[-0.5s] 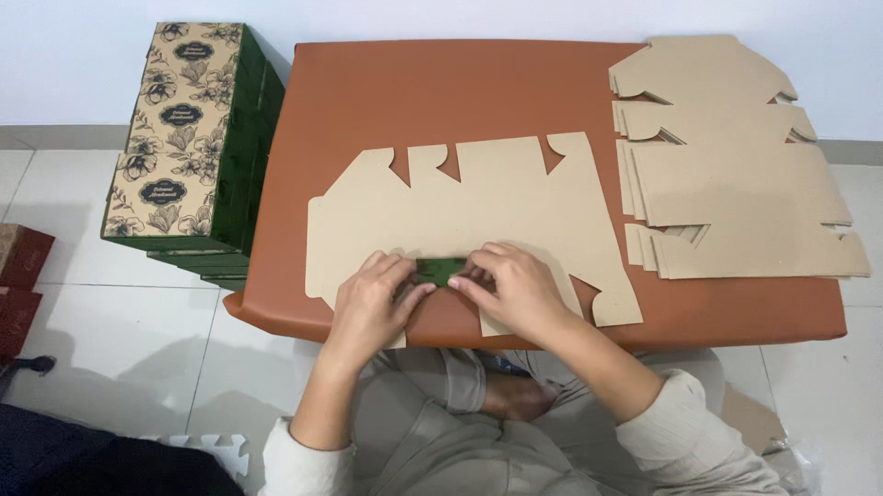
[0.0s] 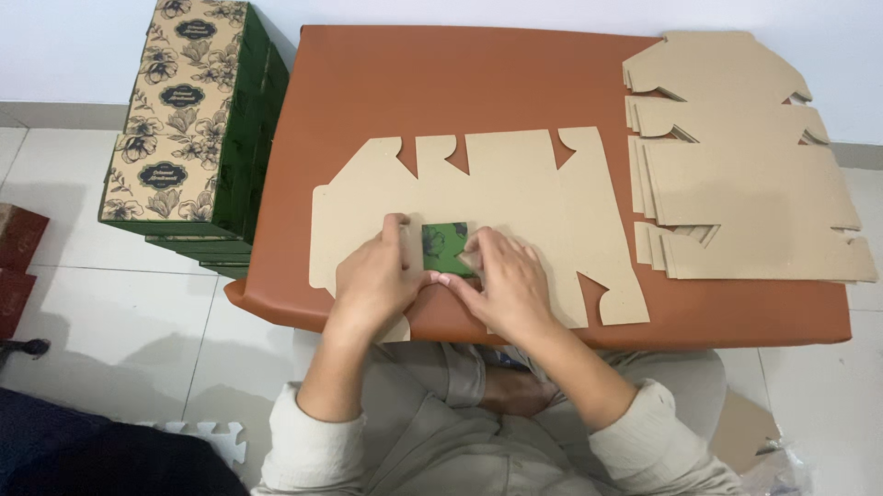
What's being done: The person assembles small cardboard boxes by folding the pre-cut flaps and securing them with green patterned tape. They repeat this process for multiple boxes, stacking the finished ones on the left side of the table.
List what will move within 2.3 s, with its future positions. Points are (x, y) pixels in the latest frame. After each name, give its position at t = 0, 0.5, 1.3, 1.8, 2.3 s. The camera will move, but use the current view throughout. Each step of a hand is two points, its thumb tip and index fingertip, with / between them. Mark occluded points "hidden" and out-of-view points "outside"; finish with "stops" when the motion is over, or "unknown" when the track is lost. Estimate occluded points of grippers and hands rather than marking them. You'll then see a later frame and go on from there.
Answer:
left hand: (431, 282)/(405, 226) (430, 298)/(399, 224) (353, 301)/(359, 291) (346, 285)/(327, 283) (349, 284)/(326, 255)
right hand: (446, 278)/(468, 251) (470, 286)/(466, 266) (408, 295)/(406, 289) (394, 276)/(415, 237) (421, 283)/(430, 228)

